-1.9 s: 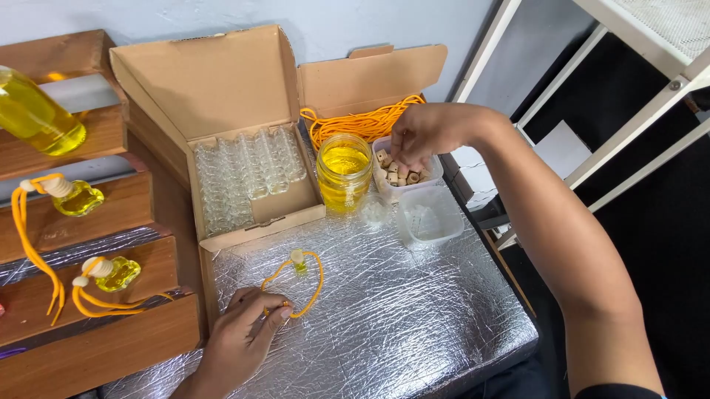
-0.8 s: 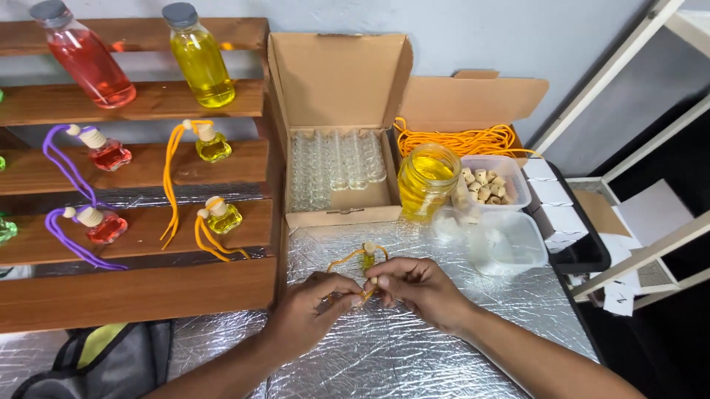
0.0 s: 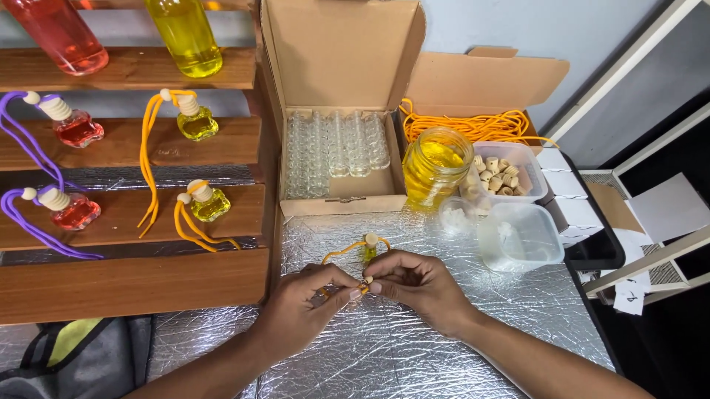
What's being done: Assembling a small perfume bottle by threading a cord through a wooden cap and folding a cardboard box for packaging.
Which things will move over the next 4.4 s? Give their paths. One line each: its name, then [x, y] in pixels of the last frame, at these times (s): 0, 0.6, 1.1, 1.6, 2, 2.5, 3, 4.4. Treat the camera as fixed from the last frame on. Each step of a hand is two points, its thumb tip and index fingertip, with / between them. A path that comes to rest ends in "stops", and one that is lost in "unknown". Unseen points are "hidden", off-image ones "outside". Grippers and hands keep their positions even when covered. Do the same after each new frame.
orange cord: [342, 250] [339, 252] [337, 251] [336, 252] [335, 253] [335, 252] [336, 251] [376, 288]
small wooden bead: [368, 280] [373, 280] [371, 280] [364, 289] [362, 290] [360, 295] [356, 292] [357, 288]
right hand: [374, 291]/[367, 275] [375, 292]/[366, 273] [376, 297]/[371, 267] [366, 304]/[364, 282] [366, 306]/[363, 284] [364, 313]/[359, 286] [365, 308]/[361, 287] [414, 291]/[411, 291]

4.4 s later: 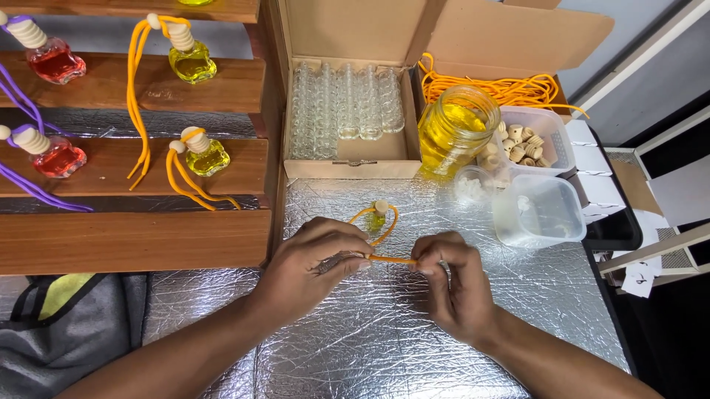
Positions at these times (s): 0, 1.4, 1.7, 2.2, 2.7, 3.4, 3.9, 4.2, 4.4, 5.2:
small yellow perfume bottle with wooden cap: [377, 217] [376, 218] [375, 218] [377, 212] [378, 213] [377, 224] [373, 225] [377, 231] [380, 232] [383, 239]
orange cord: [388, 258] [399, 276] [396, 273] [387, 275] [391, 273] [399, 276] [406, 285] [407, 287] [433, 303] [441, 307]
small wooden bead: [367, 257] [400, 238] hidden hidden hidden [397, 229] [393, 235] [395, 242] stops
left hand: [363, 269]/[368, 253] [383, 235]/[401, 232] [375, 237]/[397, 237] [355, 235]/[390, 229] [361, 225]/[388, 215] [379, 239]/[392, 212] [369, 233]/[390, 216] [372, 240]/[391, 223] [374, 240]/[391, 222] [386, 250]/[396, 232]
right hand: [430, 263]/[427, 263] [392, 249]/[397, 277] [395, 243]/[394, 273] [386, 272]/[381, 290] [399, 251]/[396, 275] [397, 241]/[400, 222] [399, 246]/[390, 244] [400, 240]/[386, 255] [405, 234]/[401, 257] [404, 242]/[400, 252]

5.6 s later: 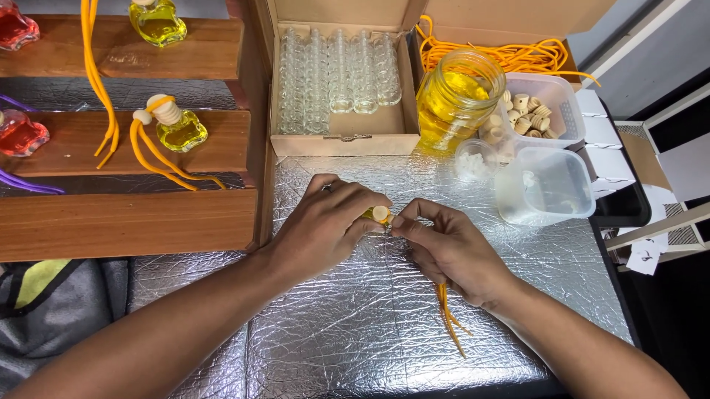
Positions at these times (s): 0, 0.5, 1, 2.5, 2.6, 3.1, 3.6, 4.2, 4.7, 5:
orange cord: [442, 296] [433, 294] [426, 267] [412, 275] [411, 275] [408, 273] [413, 275] [411, 279] [409, 284] [407, 285]
small wooden bead: [392, 221] [388, 218] [387, 213] [385, 214] [385, 212] [383, 209] [385, 211] [382, 215] [385, 217] [390, 216]
left hand: [379, 227]/[389, 205] [376, 224]/[384, 202] [373, 222]/[384, 198] [369, 219]/[385, 201] [370, 217]/[384, 202] [370, 215]/[382, 198] [373, 217]/[390, 204] [367, 218]/[386, 193] [370, 234]/[393, 198] [372, 230]/[391, 196]
right hand: [397, 226]/[396, 237] [394, 218]/[388, 230] [397, 211]/[391, 220] [393, 224]/[390, 221] [395, 230]/[392, 224] [401, 224]/[392, 214] [392, 226]/[388, 216] [393, 226]/[383, 218] [387, 229]/[382, 231] [392, 223]/[385, 229]

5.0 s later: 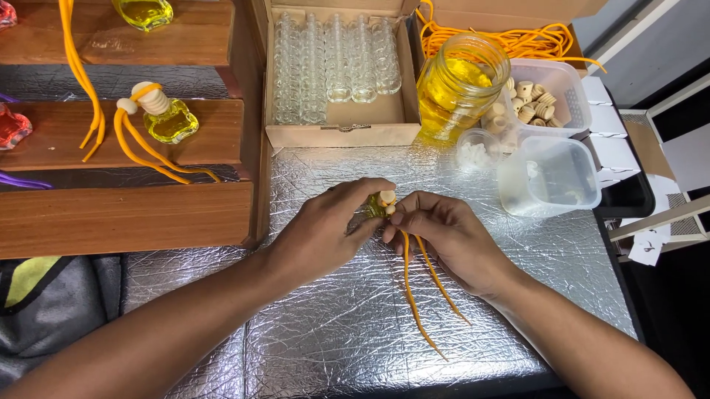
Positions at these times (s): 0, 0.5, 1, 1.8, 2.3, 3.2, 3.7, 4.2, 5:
orange cord: [408, 279] [437, 283] [430, 288] [430, 297] [430, 299] [426, 274] [396, 282] [379, 277] [387, 257]
small wooden bead: [390, 209] [394, 204] [392, 201] [390, 204] [386, 207] [386, 216] [386, 211] [388, 203] [378, 200]
left hand: [372, 223]/[391, 188] [378, 219]/[381, 185] [376, 218]/[384, 189] [377, 220]/[385, 191] [371, 219]/[386, 189] [386, 229]/[365, 237] [376, 223]/[373, 231] [369, 215]/[368, 229] [367, 209]/[364, 186]
right hand: [393, 217]/[386, 222] [403, 213]/[396, 216] [397, 212]/[388, 218] [396, 213]/[387, 225] [388, 214]/[382, 233] [392, 220]/[385, 235] [395, 218]/[390, 228] [403, 210]/[402, 221] [411, 201]/[406, 209]

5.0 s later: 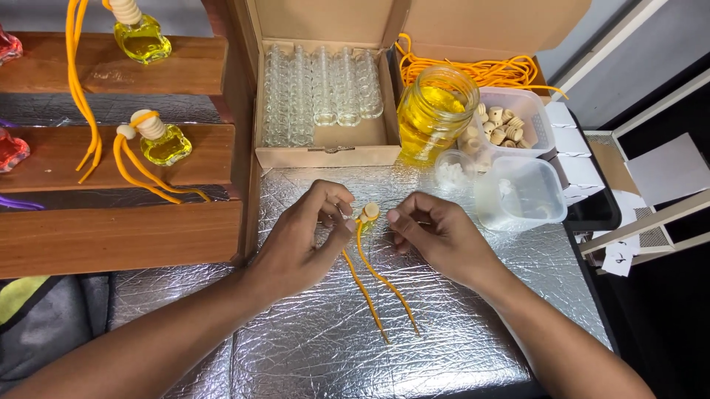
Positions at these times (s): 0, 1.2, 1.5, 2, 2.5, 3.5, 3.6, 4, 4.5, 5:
small yellow perfume bottle with wooden cap: [367, 216] [371, 210] [369, 207] [363, 189] [360, 196] [360, 173] stops
orange cord: [372, 272] [302, 194] [301, 191] [299, 187] [297, 186] [298, 176] stops
small wooden bead: [363, 217] [361, 203] [358, 199] [355, 172] [350, 187] [351, 167] stops
left hand: [353, 226]/[349, 204] [355, 257]/[353, 254] [363, 263]/[361, 245] [371, 263]/[358, 206] [369, 257]/[344, 206] [357, 234]/[344, 185] [356, 235]/[346, 187] [358, 236]/[346, 183] [362, 239]/[345, 187] [363, 235]/[337, 185]
right hand: [394, 218]/[390, 226] [375, 225]/[376, 209] [373, 215]/[375, 199] [381, 207]/[377, 188] [385, 218]/[373, 195] [390, 201]/[369, 178] [388, 198]/[367, 177] [396, 203]/[376, 180] [405, 205]/[384, 183] [403, 210]/[386, 176]

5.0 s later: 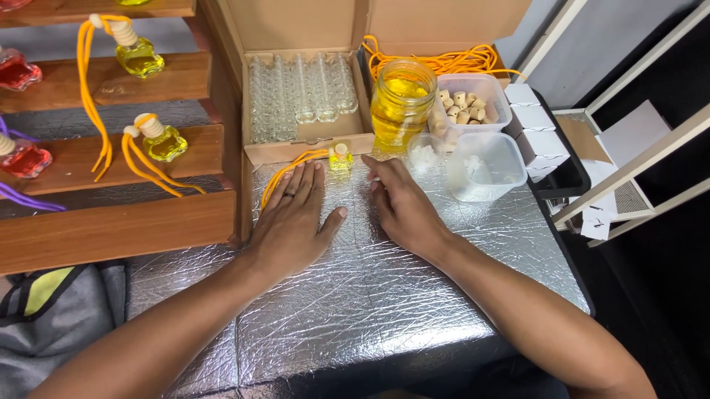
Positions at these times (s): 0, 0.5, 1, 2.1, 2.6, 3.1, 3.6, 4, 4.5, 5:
flat unfolded cardboard box: [599, 209] [599, 209] [599, 209] [599, 209] [604, 203] [690, 225] outside [628, 358] [372, 277] [364, 259]
left hand: [344, 212]/[319, 172] [348, 207]/[329, 166] [352, 214]/[332, 169] [416, 268]/[434, 269] [505, 268]/[525, 261] [515, 266]/[531, 263] [511, 271]/[525, 267] [465, 291]/[465, 293] [306, 253]/[302, 252] [330, 239]/[308, 243]
right hand: [378, 186]/[360, 157] [368, 185]/[352, 153] [367, 184]/[348, 153] [702, 226]/[683, 213] [612, 224]/[617, 242] outside outside outside [367, 206]/[363, 206] [393, 192]/[387, 195]

